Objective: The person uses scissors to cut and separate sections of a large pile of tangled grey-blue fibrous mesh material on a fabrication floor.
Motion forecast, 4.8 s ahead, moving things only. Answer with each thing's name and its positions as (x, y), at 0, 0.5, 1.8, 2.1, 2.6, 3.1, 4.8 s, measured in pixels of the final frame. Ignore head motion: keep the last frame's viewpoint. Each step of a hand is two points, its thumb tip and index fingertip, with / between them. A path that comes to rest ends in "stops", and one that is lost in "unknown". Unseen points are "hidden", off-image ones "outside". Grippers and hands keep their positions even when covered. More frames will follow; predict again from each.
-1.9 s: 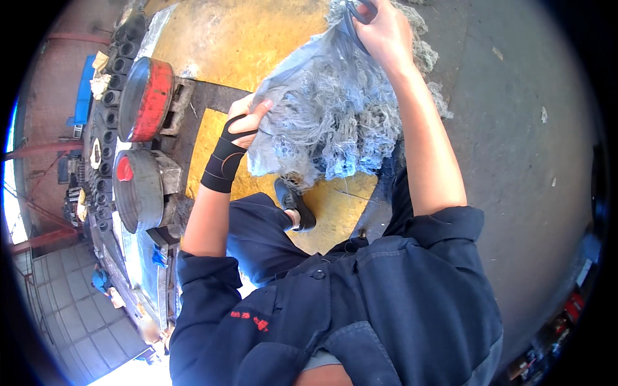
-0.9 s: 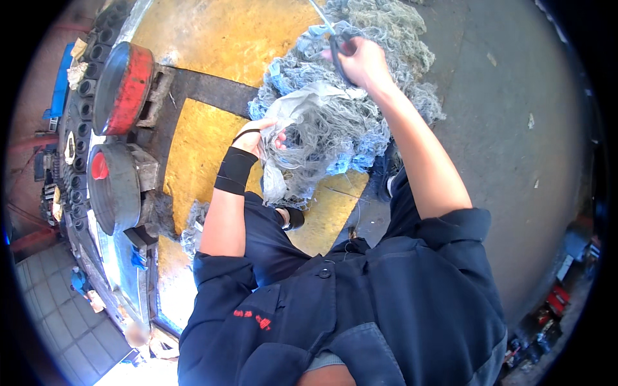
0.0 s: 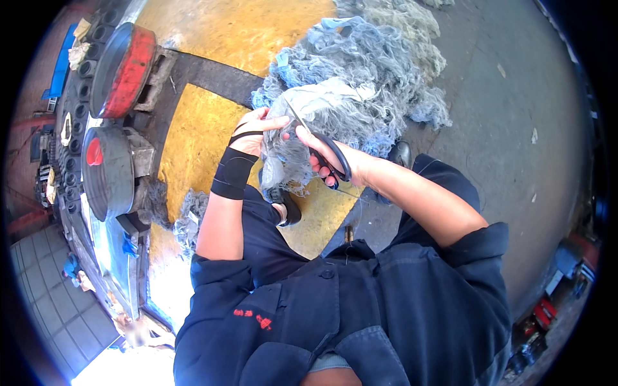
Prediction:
black-handled scissors: (317, 145) (318, 145) (313, 138) (310, 134) (350, 94) (367, 62) (374, 59)
large mass of grey-blue fibrous mesh: (343, 92) (342, 91) (344, 93) (343, 93) (346, 96) (341, 105) (335, 99)
left hand: (284, 118)/(288, 113) (283, 112)/(286, 111) (283, 110)/(286, 117) (286, 115)/(287, 121) (277, 102)/(283, 109) (153, 114)/(160, 114) (350, 88)/(350, 85)
right hand: (300, 128)/(292, 141) (303, 126)/(319, 163) (301, 124)/(324, 157) (299, 124)/(323, 154) (329, 73)/(342, 102) (343, 56)/(350, 76) (381, 72)/(402, 73)

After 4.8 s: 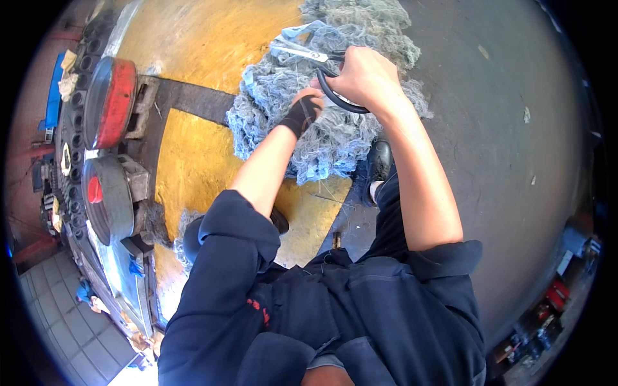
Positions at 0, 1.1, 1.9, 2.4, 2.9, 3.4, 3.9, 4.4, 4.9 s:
black-handled scissors: (326, 66) (263, 51) (253, 112) (275, 67) (292, 94) (291, 73) (260, 163) (267, 171) (248, 164)
large mass of grey-blue fibrous mesh: (314, 106) (317, 109) (342, 95) (345, 95) (311, 101) stops
small clump of grey fibres: hidden (207, 99) (167, 72) (244, 103) (164, 132) (88, 199) (59, 275) (122, 282) (190, 232)
left hand: (321, 95)/(322, 92) (188, 84)/(195, 67) (120, 26)/(131, 18) (275, 141)/(266, 99) (141, 130)/(143, 119) (77, 218)/(75, 213) (66, 281)/(61, 279) (115, 287)/(114, 283) (152, 227)/(152, 220)
right hand: (333, 78)/(359, 75) (250, 92)/(259, 77) (221, 147)/(222, 121) (243, 90)/(239, 88) (313, 107)/(318, 87) (269, 104)/(293, 93) (265, 185)/(271, 163) (271, 194)/(264, 176) (249, 188)/(255, 176)

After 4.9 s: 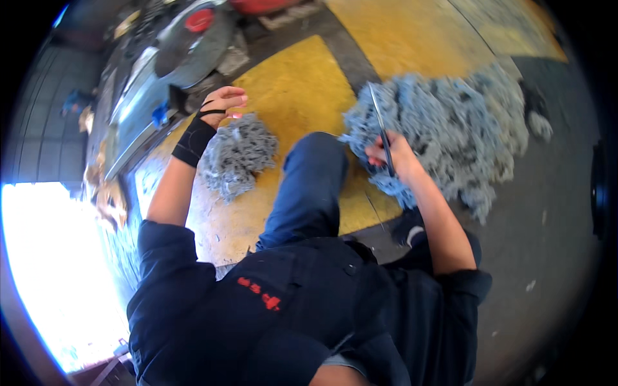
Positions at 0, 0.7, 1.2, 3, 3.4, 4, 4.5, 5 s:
black-handled scissors: (383, 135) (511, 138) (524, 158) (478, 108) (422, 89) outside (454, 106) (515, 130)
large mass of grey-blue fibrous mesh: (439, 130) (439, 130) (443, 144) (424, 110) (402, 105) (410, 79) (425, 123) (439, 132)
left hand: (244, 101)/(244, 96) (383, 56)/(383, 63) (421, 139)/(413, 137) (342, 35)/(351, 33) (330, 30)/(336, 25) (342, 35)/(350, 36) (429, 118)/(440, 97) (413, 122)/(415, 123)
right hand: (368, 151)/(378, 147) (504, 130)/(508, 136) (536, 149)/(537, 158) (461, 111)/(472, 113) (412, 98)/(429, 96) outside (444, 118)/(449, 108) (503, 134)/(508, 135)

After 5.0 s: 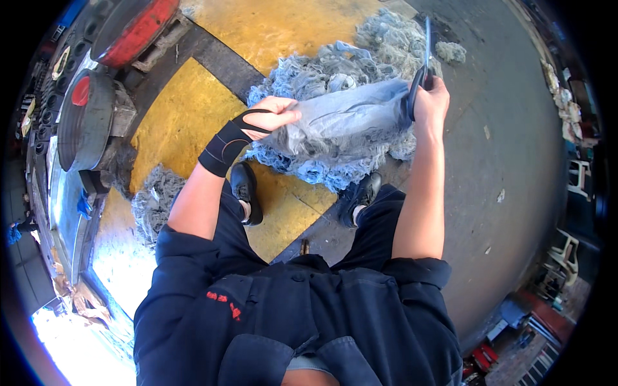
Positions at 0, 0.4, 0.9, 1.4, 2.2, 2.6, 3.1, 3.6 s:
black-handled scissors: (423, 73) (320, 99) (406, 72) (471, 95) (484, 103) (484, 117) stops
large mass of grey-blue fibrous mesh: (333, 116) (325, 121) (330, 115) (340, 114) (350, 118) stops
left hand: (299, 119)/(304, 116) (307, 115)/(314, 114) (286, 113)/(290, 113) (279, 98)/(284, 94) (301, 147)/(292, 142) (241, 107)/(239, 101) (183, 58)/(185, 59) (177, 70)/(188, 57)
right hand: (410, 83)/(417, 81) (312, 121)/(324, 99) (384, 82)/(394, 74) (453, 80)/(464, 88) (467, 82)/(476, 92) (477, 100)/(484, 108) (471, 104)/(476, 110) (469, 101)/(475, 108)

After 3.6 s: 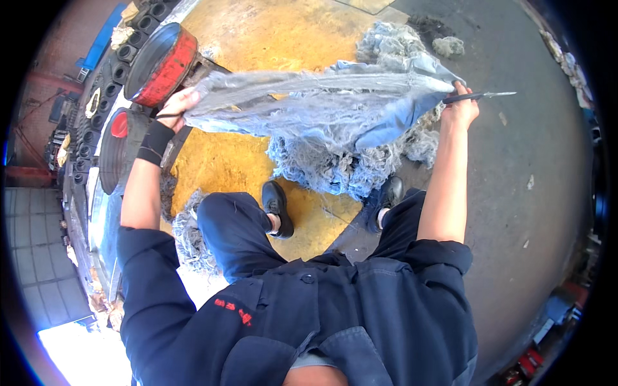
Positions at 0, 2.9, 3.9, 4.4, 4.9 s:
black-handled scissors: (475, 96) hidden hidden (520, 47) hidden
large mass of grey-blue fibrous mesh: (338, 116) (324, 83) (355, 75) (344, 110) (326, 77)

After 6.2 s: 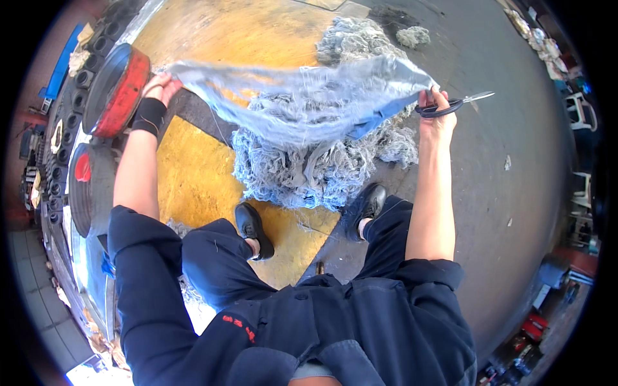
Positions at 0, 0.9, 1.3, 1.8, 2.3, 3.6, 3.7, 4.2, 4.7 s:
black-handled scissors: (452, 104) (289, 212) (312, 228) (321, 241) (309, 245) (280, 228) (282, 231) (287, 229) (277, 223)
large mass of grey-blue fibrous mesh: (311, 125) (305, 147) (301, 151) (305, 150) (305, 157) (291, 152) (292, 152) (294, 151) (289, 154)
left hand: (162, 76)/(163, 73) (270, 199)/(283, 197) (265, 200)/(267, 193) (249, 192)/(250, 183) (246, 184)/(252, 180) (251, 204)/(242, 186) (249, 202)/(241, 184) (251, 204)/(244, 184) (249, 204)/(245, 189)
right hand: (433, 88)/(440, 91) (293, 221)/(298, 209) (305, 241)/(317, 233) (308, 244)/(319, 250) (295, 246)/(310, 257) (277, 222)/(277, 248) (277, 224)/(278, 248) (278, 226)/(296, 245) (267, 219)/(285, 239)

